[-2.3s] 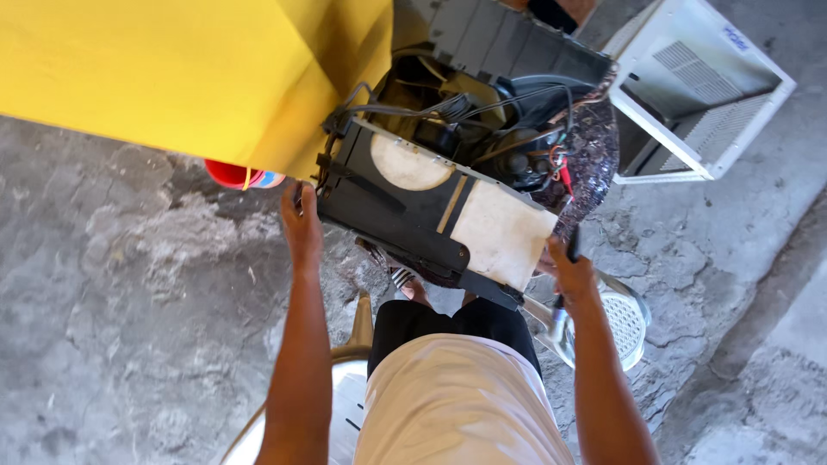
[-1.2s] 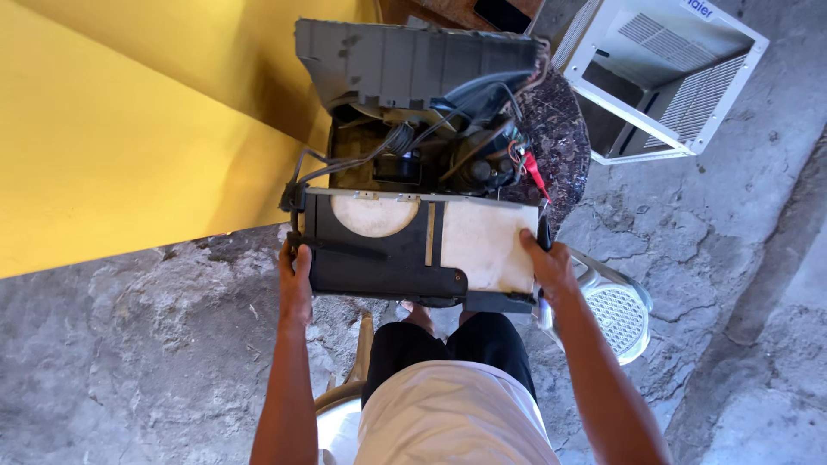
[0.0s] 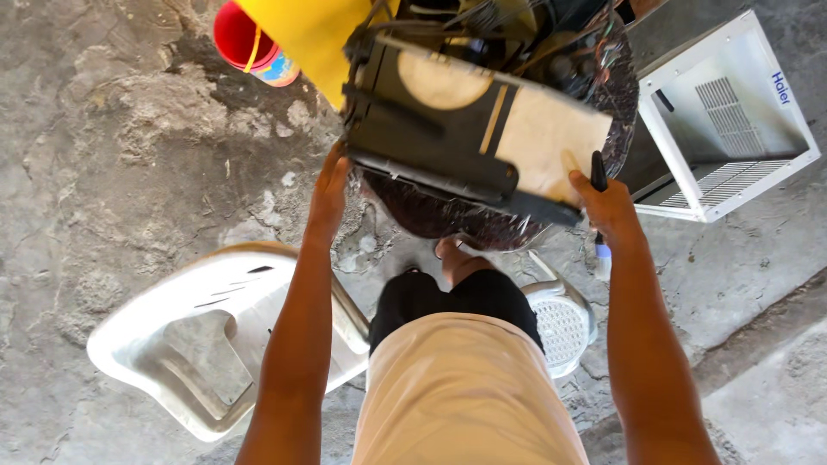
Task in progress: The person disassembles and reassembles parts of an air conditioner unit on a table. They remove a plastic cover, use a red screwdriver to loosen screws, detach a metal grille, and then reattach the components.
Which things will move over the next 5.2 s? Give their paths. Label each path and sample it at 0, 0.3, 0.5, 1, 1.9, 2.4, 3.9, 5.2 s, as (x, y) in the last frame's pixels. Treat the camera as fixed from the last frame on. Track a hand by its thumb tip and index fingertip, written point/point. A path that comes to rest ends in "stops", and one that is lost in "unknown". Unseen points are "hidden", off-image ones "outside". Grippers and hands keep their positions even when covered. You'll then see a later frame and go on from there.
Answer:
opened air conditioner unit: (485, 71) (497, 89) (496, 103) (499, 101) (503, 85) (524, 94) stops
black-handled paintbrush: (601, 217) (608, 239) (611, 244) (609, 245) (620, 242) (509, 198) (442, 191) (608, 266)
white plastic armchair: (226, 333) (226, 333) (226, 333) (236, 337) (235, 339) (253, 322) stops
left hand: (342, 161)/(343, 141) (345, 168)/(341, 147) (347, 211)/(348, 202) (358, 289)/(322, 290) (333, 303)/(295, 308) (384, 237)/(379, 229) (411, 188)/(397, 158) (433, 234)/(435, 226)
right hand: (574, 175)/(586, 203) (601, 182)/(596, 194) (599, 189)/(598, 193) (594, 196)/(598, 198) (593, 189)/(592, 190) (482, 193)/(493, 186) (429, 170)/(431, 141) (612, 233)/(617, 215)

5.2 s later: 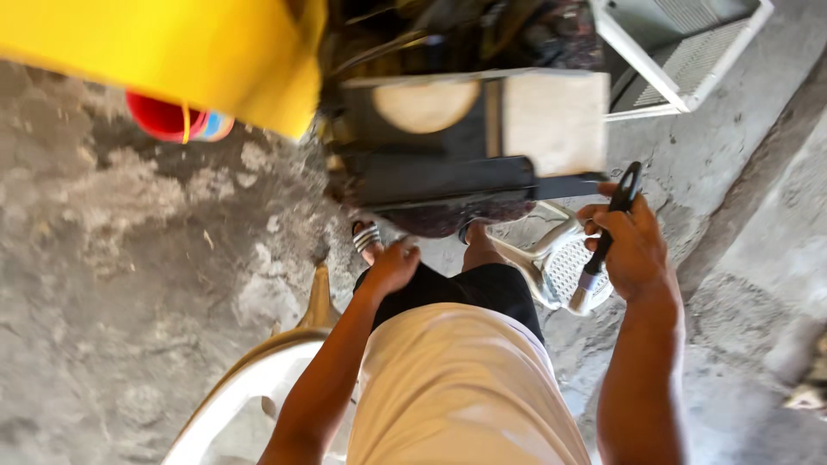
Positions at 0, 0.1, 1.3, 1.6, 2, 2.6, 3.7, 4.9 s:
black-handled paintbrush: (605, 239) (634, 231) (514, 76) (532, 95) (555, 121) stops
red screwdriver: hidden hidden (503, 105) (520, 100) (681, 62) (595, 146) (577, 160) (595, 178)
left hand: (416, 249)/(414, 237) (464, 255)/(464, 241) (569, 210)/(570, 222) (546, 219)/(546, 227) (510, 186)/(508, 178) (543, 170)/(544, 161) (536, 178)/(536, 168) (533, 175)/(529, 164)
right hand: (603, 215)/(599, 189) (648, 207)/(633, 186) (499, 110)/(508, 83) (510, 107)/(515, 73) (694, 63)/(696, 43) (587, 133)/(598, 128) (573, 125)/(581, 165) (581, 177)/(578, 149)

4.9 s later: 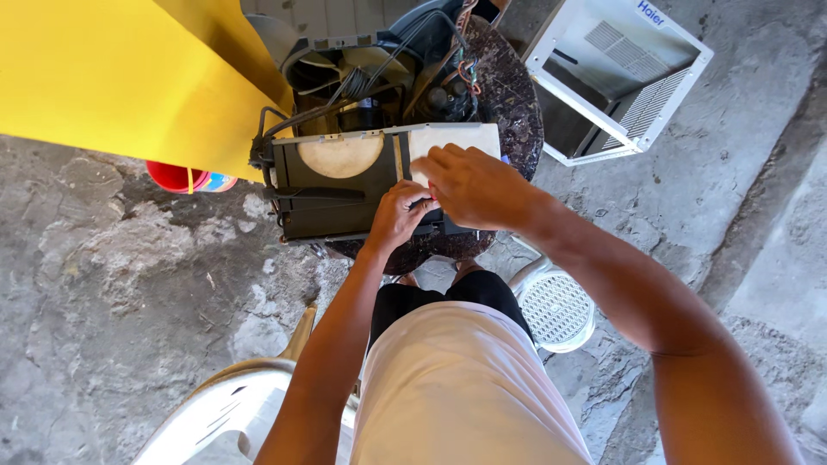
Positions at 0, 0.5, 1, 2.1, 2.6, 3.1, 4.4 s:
red screwdriver: (435, 196) (435, 198) (435, 199) (438, 196) (432, 190) (425, 180) (258, 198)
left hand: (436, 203)/(435, 194) (437, 206)/(435, 200) (431, 208)/(431, 195) (434, 212)/(428, 198) (437, 210)/(425, 193) (418, 214)/(412, 207) (279, 203)/(289, 199)
right hand: (427, 197)/(420, 172) (439, 212)/(420, 204) (434, 203)/(429, 187) (427, 181)/(452, 166) (433, 191)/(420, 162) (419, 174)/(420, 162) (227, 169)/(258, 165)

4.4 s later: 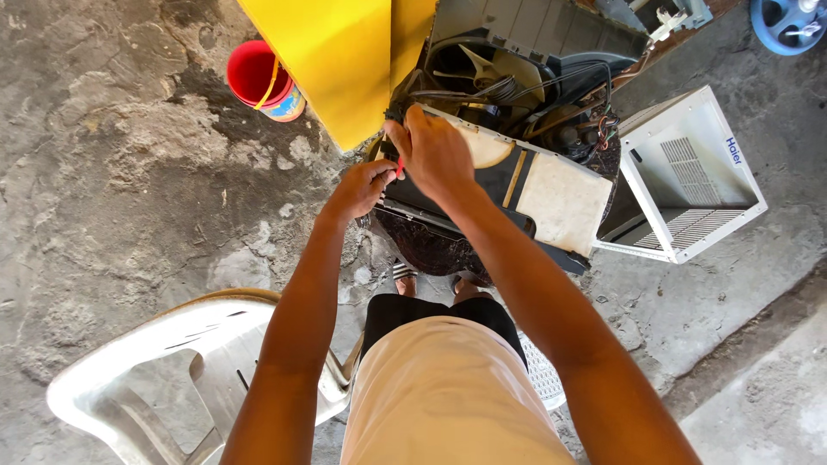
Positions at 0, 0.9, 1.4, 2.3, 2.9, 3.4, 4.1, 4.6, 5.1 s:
left hand: (391, 174)/(398, 174) (403, 181)/(397, 178) (401, 179)/(393, 175) (388, 187)/(385, 180) (388, 185)/(383, 183) (389, 185)/(383, 176) (387, 187)/(380, 181) (373, 191)/(365, 193) (371, 193)/(363, 192)
right hand: (389, 126)/(414, 136) (393, 115)/(411, 158) (388, 146)/(416, 138) (395, 168)/(421, 150) (388, 150)/(405, 136) (387, 145)/(405, 140) (362, 155)/(387, 132) (361, 157)/(389, 157) (367, 164)/(390, 154)

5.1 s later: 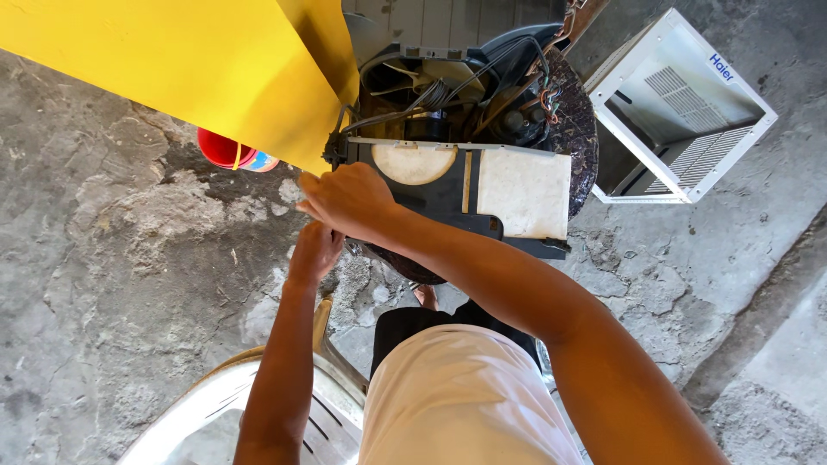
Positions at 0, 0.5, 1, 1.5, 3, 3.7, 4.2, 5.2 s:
red screwdriver: hidden hidden (388, 172) (586, 253) (526, 309) (523, 329) (521, 324) (489, 112)
left hand: (342, 228)/(336, 229) (346, 225)/(340, 222) (320, 209)/(322, 207) (350, 210)/(338, 215) (348, 239)/(326, 232) (334, 240)/(335, 232) (336, 239)/(331, 229) (443, 168)/(442, 156)
right hand: (310, 213)/(332, 195) (326, 221)/(306, 183) (400, 154)/(402, 140) (497, 243)/(504, 212) (462, 275)/(466, 245) (464, 291)/(468, 256) (462, 283)/(468, 248) (498, 57)/(494, 58)

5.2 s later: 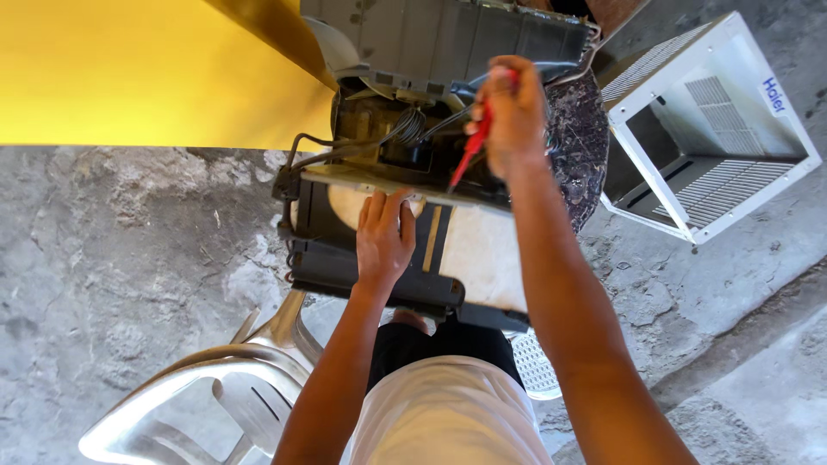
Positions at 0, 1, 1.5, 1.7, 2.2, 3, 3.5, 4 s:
red screwdriver: (477, 136) (454, 131) (453, 125) (451, 134) (453, 150) (449, 130) stops
left hand: (407, 205)/(408, 190) (428, 204)/(435, 186) (428, 205)/(434, 187) (426, 206)/(433, 188) (425, 207)/(433, 190) (450, 165)/(438, 176) (453, 169)/(432, 177) (456, 169)/(437, 182)
right hand: (497, 67)/(494, 64) (459, 69)/(452, 73) (448, 65)/(449, 72) (443, 64)/(450, 86) (484, 71)/(468, 89) (445, 84)/(447, 86) (442, 87)/(460, 97) (438, 75)/(466, 89)

